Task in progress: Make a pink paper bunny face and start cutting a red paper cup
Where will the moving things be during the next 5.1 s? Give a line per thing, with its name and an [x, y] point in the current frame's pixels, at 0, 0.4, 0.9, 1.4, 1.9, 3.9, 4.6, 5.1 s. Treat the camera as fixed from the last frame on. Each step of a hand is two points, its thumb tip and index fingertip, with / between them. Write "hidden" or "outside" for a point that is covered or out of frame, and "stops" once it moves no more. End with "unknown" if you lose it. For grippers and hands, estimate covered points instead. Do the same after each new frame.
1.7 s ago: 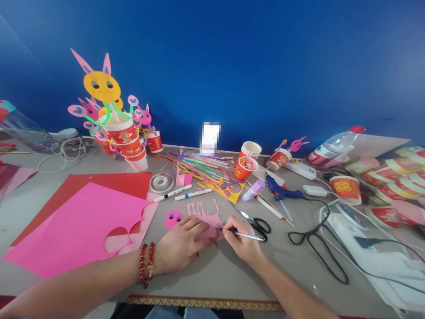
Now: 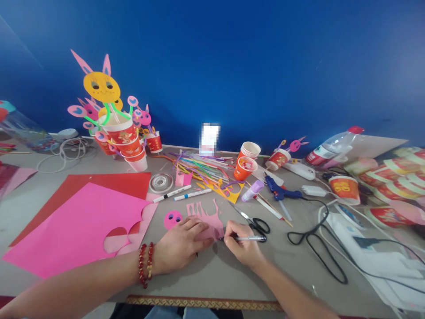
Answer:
black gel pen: [242, 238] [249, 230] [245, 229] [246, 233] [226, 253] hidden [198, 199] [198, 199]
white marker with blue tip: [193, 194] [193, 194] [193, 194] [193, 194] [193, 194] [193, 194] [193, 194] [201, 183]
right hand: [227, 235]/[232, 243] [234, 227]/[235, 234] [232, 226]/[233, 232] [231, 228]/[229, 226] [211, 255]/[207, 256] unknown

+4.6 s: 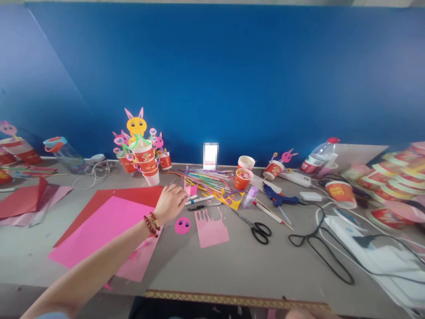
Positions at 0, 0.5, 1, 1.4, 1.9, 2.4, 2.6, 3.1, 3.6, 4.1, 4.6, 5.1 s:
white marker with blue tip: [199, 199] [205, 190] [240, 230] [273, 226] [239, 230] [240, 233] stops
left hand: [187, 197]/[187, 198] [195, 198]/[196, 198] [217, 233]/[221, 229] [191, 232]/[194, 235] [204, 245]/[219, 240] stops

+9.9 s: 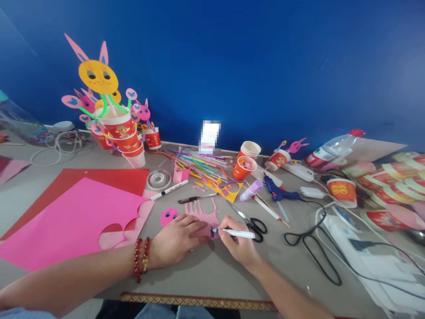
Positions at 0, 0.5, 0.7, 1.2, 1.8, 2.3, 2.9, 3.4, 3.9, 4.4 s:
white marker with blue tip: [234, 233] [234, 233] [234, 233] [235, 232] [243, 233] stops
right hand: [222, 229]/[222, 237] [222, 229]/[223, 237] [222, 229]/[223, 237] [224, 228]/[225, 236] [230, 230]/[233, 237] [228, 230]/[230, 237] [227, 230]/[230, 237] [229, 233]/[231, 240] [230, 234]/[233, 242] [229, 230]/[232, 237]

